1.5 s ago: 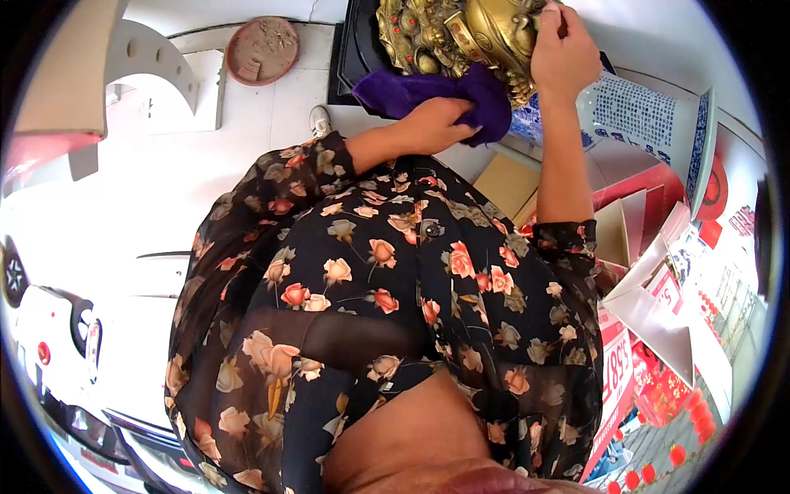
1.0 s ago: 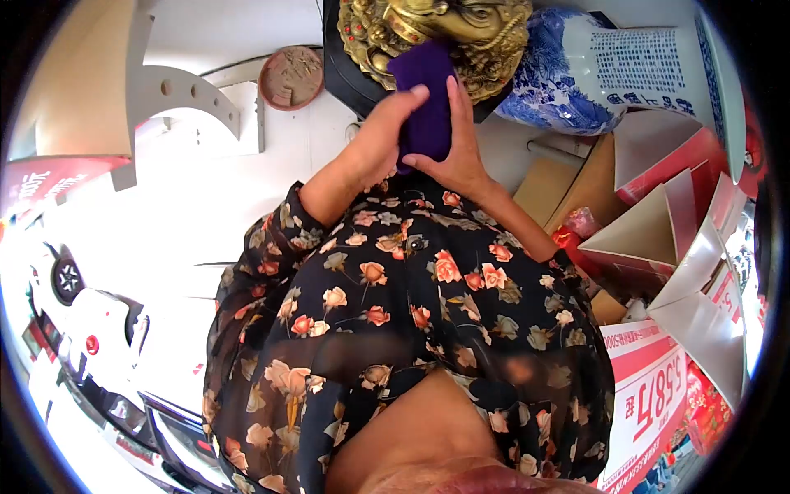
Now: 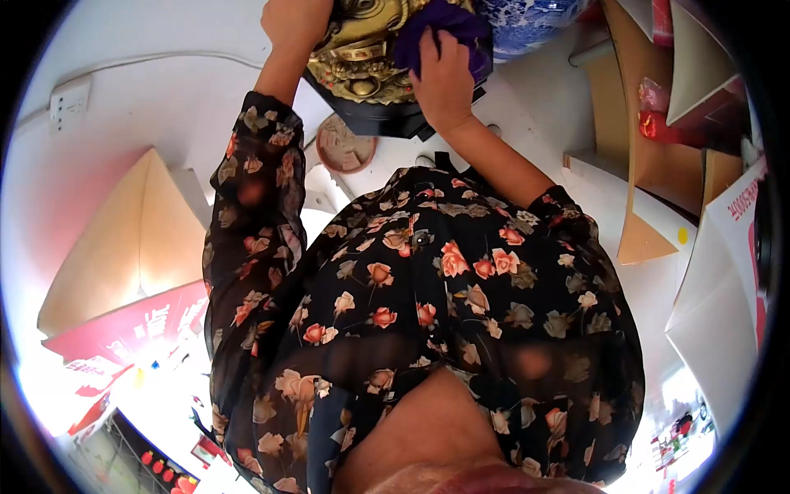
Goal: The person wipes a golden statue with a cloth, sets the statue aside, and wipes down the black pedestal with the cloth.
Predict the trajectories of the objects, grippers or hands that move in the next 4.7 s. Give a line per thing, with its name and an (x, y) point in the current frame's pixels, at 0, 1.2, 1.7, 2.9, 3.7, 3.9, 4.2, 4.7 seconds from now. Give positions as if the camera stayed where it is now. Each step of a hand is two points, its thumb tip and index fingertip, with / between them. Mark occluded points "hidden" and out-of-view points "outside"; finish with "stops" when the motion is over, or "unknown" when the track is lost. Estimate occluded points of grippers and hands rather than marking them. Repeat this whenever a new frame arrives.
purple cloth: (447, 32) (449, 11) (459, 25) (459, 49) (443, 76) (429, 91) (437, 97) (463, 29)
right hand: (414, 66)/(428, 29) outside (442, 61)/(449, 36) (460, 24)/(463, 18) (416, 106)/(424, 83) (404, 112)/(408, 89) (438, 75)/(443, 64) outside

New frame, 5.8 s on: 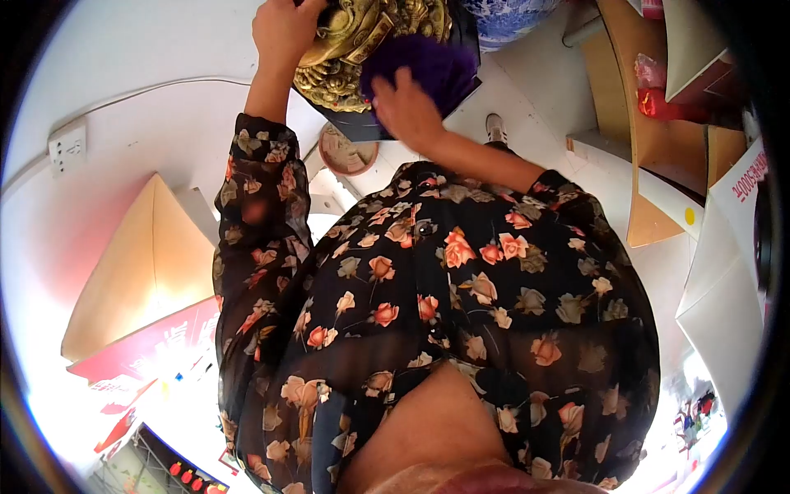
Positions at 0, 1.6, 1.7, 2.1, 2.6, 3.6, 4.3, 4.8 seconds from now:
purple cloth: (422, 72) hidden hidden (360, 131) (327, 124) hidden (381, 130) (343, 121)

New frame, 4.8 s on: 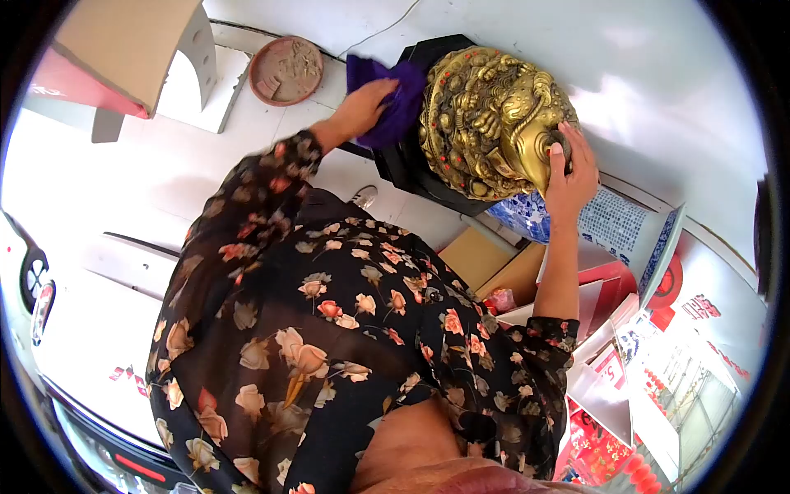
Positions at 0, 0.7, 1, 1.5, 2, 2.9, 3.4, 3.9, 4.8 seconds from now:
purple cloth: (390, 99) (442, 54) (408, 79) (384, 155) (440, 200) (409, 168) (399, 132) (402, 143) (397, 92)
left hand: (384, 99)/(395, 79) (461, 35)/(458, 34) (414, 58)/(414, 50) (406, 168)/(401, 160) (435, 196)/(433, 185) (421, 186)/(428, 176) (409, 125)/(414, 114) (402, 110)/(405, 100) (415, 75)/(418, 67)
right hand: (555, 142)/(563, 126) (558, 149)/(563, 130) (561, 145)/(564, 127) (564, 135)/(566, 120) (566, 122)/(570, 110) (564, 126)/(569, 112) (563, 127)/(567, 113) (565, 133)/(568, 116) (564, 144)/(570, 136)

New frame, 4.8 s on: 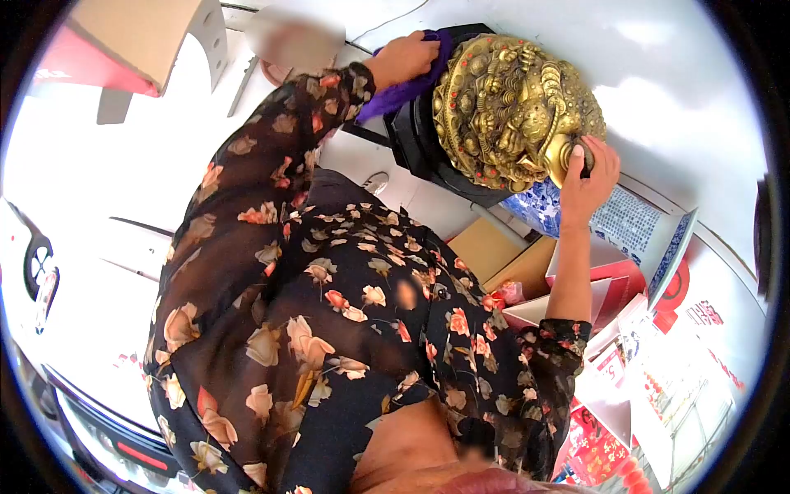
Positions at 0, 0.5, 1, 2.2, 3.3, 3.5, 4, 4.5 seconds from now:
purple cloth: (407, 82) (452, 20) (390, 78) (407, 113) (469, 86) (527, 102) (438, 78) (487, 41)
golden toad statue: (516, 114) (516, 106) (520, 105) (517, 108) (546, 132) stops
left hand: (426, 64)/(429, 56) (462, 24)/(473, 20) (392, 65)/(397, 65) (416, 108)/(418, 93) (486, 22)/(499, 38) (585, 139)/(594, 120) (459, 57)/(461, 50) outside/(522, 17)
right hand: (578, 147)/(585, 139) (576, 145)/(584, 137) (577, 164)/(592, 139) (591, 170)/(609, 146) (587, 170)/(605, 148) (588, 167)/(606, 145) stops

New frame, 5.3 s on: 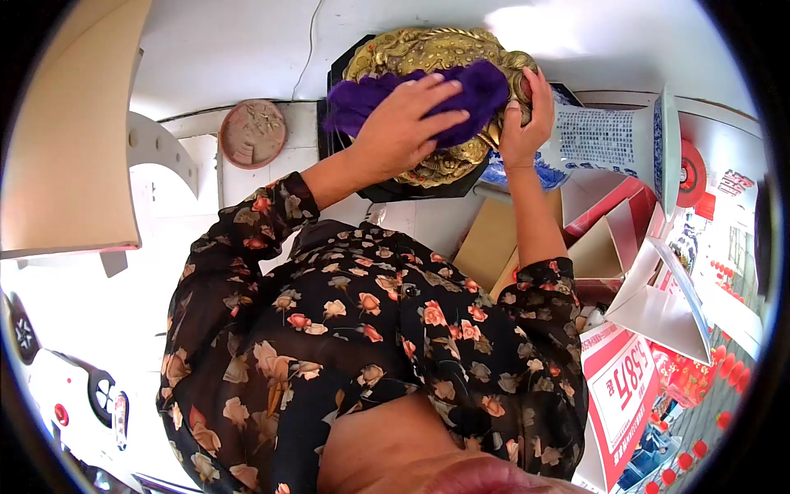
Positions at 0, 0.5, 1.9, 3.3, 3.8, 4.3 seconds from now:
purple cloth: (417, 104) hidden (434, 147) (353, 122) (355, 137) (356, 128)
golden toad statue: (438, 93) hidden (475, 110) (459, 131) stops

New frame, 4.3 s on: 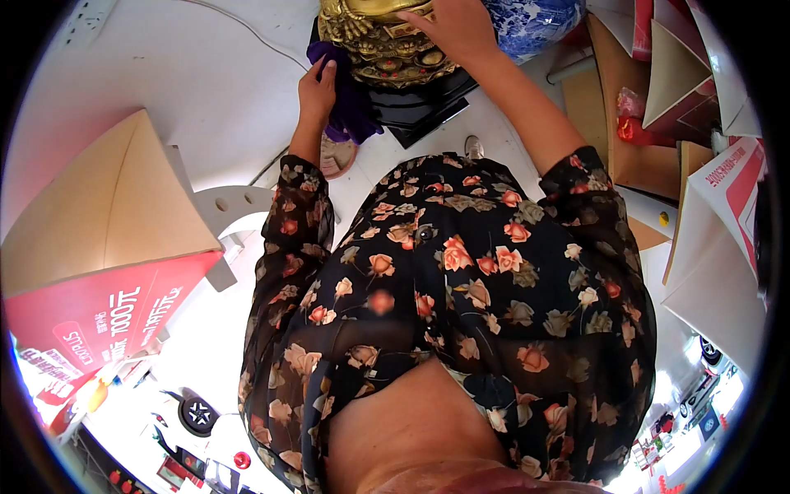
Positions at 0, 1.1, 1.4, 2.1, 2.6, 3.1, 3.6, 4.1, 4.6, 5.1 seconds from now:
purple cloth: (343, 96) (392, 139) (424, 147) (403, 159) (412, 153) (419, 146) (410, 191) (377, 180) (330, 61) (345, 122)
golden toad statue: (390, 32) (329, 36) (329, 36) (329, 36) (329, 36) (329, 36) (329, 36) (329, 36) hidden hidden
left hand: (333, 62)/(327, 59) (358, 143)/(363, 135) (395, 213)/(395, 208) (449, 213)/(445, 212) (449, 210)/(446, 209) (466, 216)/(467, 217) (401, 205)/(415, 190) (353, 182)/(368, 166) (294, 44)/(322, 47) (323, 111)/(341, 116)
right hand: (409, 16)/outside (397, 128)/(394, 125) (411, 126)/(409, 128) (396, 148)/(391, 149) (400, 142)/(393, 141) (418, 145)/(424, 150) (406, 186)/(416, 186) (430, 115)/(416, 116) (415, 68)/(395, 64) outside

